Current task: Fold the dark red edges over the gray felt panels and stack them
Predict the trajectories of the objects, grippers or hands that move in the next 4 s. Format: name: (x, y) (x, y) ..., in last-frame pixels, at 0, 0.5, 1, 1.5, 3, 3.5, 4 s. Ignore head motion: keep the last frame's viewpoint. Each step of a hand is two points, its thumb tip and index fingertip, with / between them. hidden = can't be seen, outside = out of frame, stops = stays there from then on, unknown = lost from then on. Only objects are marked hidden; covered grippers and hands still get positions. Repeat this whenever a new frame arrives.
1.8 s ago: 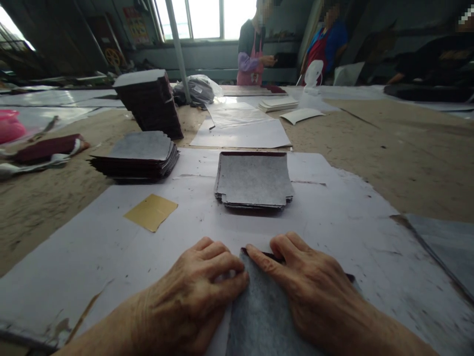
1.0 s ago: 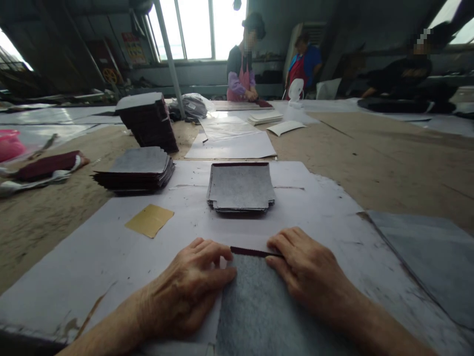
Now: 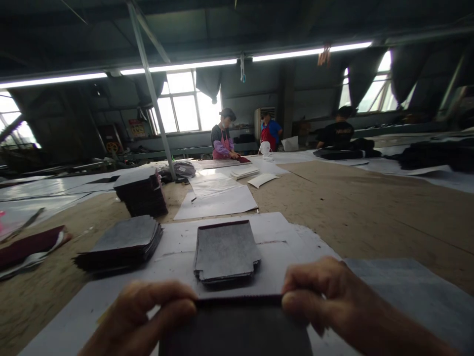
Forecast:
gray felt panel with dark red backing: (237, 330) (229, 256) (215, 255) (222, 246) stops
gray felt panel with dark red backing: (415, 297) (415, 297) (415, 297) (415, 297) outside outside outside
left hand: (187, 309)/(192, 302) (210, 226)/(212, 228) (208, 227)/(209, 225) unknown
right hand: (286, 298)/(296, 319) (247, 221)/(247, 223) (247, 220)/(251, 218) (431, 334)/(435, 328) outside outside outside

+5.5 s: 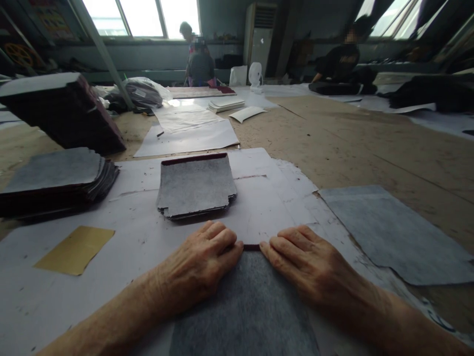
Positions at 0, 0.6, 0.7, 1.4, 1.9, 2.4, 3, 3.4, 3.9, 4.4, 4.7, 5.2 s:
gray felt panel with dark red backing: (244, 309) (247, 306) (246, 307) (237, 319) (222, 313) (218, 316) (214, 314) (209, 307) (208, 300) (207, 305) (215, 317) (211, 285)
left hand: (230, 252)/(245, 251) (231, 252)/(247, 250) (231, 253)/(247, 250) (233, 256)/(237, 261) (204, 250)/(222, 256) (196, 256)/(208, 268) (181, 258)/(203, 257) (182, 269)/(201, 264) (166, 280)/(178, 285) (166, 281)/(163, 291) (169, 279)/(167, 292) (194, 262)/(206, 257)
right hand: (278, 258)/(261, 251) (289, 257)/(274, 255) (287, 258)/(272, 257) (265, 251)/(247, 247) (264, 258)/(238, 248) (246, 262)/(230, 256) (230, 261)/(212, 255) (223, 266)/(212, 273) (215, 258)/(191, 254) (215, 261)/(187, 258) (217, 259)/(185, 259) (217, 263)/(218, 259)

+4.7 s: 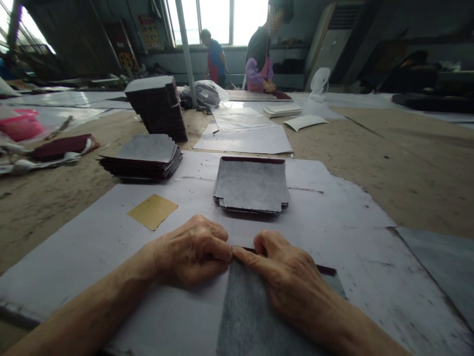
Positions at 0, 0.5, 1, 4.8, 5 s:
gray felt panel with dark red backing: (263, 314) (250, 280) (272, 276) (259, 190) (259, 190)
gray felt panel with dark red backing: (444, 267) (444, 267) (444, 267) outside outside
left hand: (222, 262)/(218, 273) (245, 255)/(256, 256) (242, 247)/(241, 253) (309, 208)/(304, 198) (416, 301)/(436, 303)
right hand: (266, 261)/(236, 250) (263, 265)/(264, 262) (310, 266)/(309, 269) outside outside

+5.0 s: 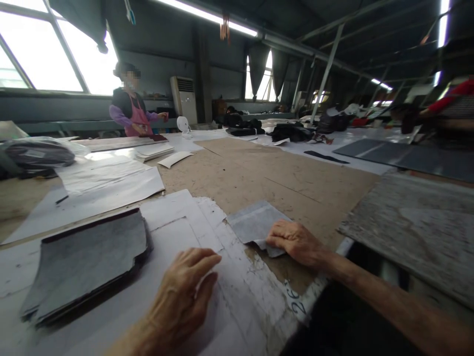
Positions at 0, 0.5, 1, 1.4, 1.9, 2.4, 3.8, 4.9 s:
gray felt panel with dark red backing: (259, 225) (262, 223) (260, 220) (266, 224) (267, 226) (260, 233) hidden outside
left hand: (214, 271)/(225, 262) (255, 263)/(262, 245) (255, 266)/(259, 246) (256, 267)/(265, 251) (257, 270)/(265, 253) (256, 266)/(259, 265) (212, 233)/(220, 242) (139, 345)/(149, 320)
right hand: (267, 239)/(272, 249) (268, 243)/(271, 248) (274, 236)/(275, 245) (266, 246)/(270, 247) (265, 249)/(262, 246) (264, 229)/(261, 238) unknown

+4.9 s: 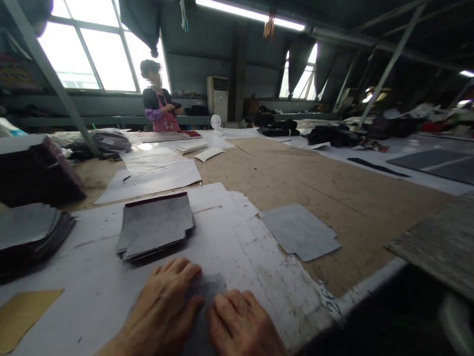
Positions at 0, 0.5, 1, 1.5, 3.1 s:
gray felt panel with dark red backing: (201, 321) (195, 334) (192, 339) (204, 333) hidden
left hand: (191, 295)/(197, 280) (200, 287)/(207, 275) (203, 283)/(210, 273) (208, 278)/(223, 277) unknown
right hand: (222, 317)/(209, 312) (230, 324)/(211, 307) (230, 323)/(211, 307) (246, 298)/(226, 282) unknown

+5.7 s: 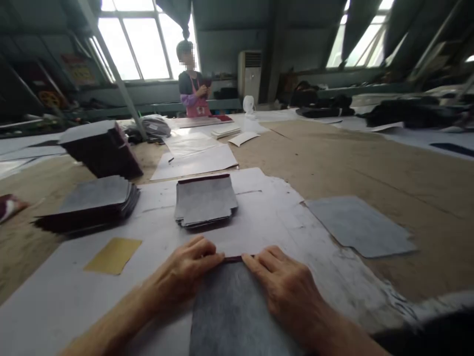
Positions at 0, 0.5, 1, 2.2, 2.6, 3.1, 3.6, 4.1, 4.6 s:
gray felt panel with dark red backing: (231, 311) (229, 308) (221, 303) (220, 297) (217, 300) (219, 302) (219, 301) (222, 303) hidden
left hand: (210, 260)/(230, 259) (215, 266)/(228, 266) (194, 258)/(212, 260) (187, 282)/(197, 286) (189, 281)/(201, 282) (186, 285)/(199, 289) (185, 291)/(202, 286) (188, 292)/(203, 284) unknown
right hand: (266, 271)/(245, 260) (253, 271)/(238, 261) (240, 262)/(226, 265) (225, 261)/(205, 262) (223, 264)/(200, 260) (224, 265)/(200, 263) (225, 260)/(201, 262) (225, 255)/(217, 256) unknown

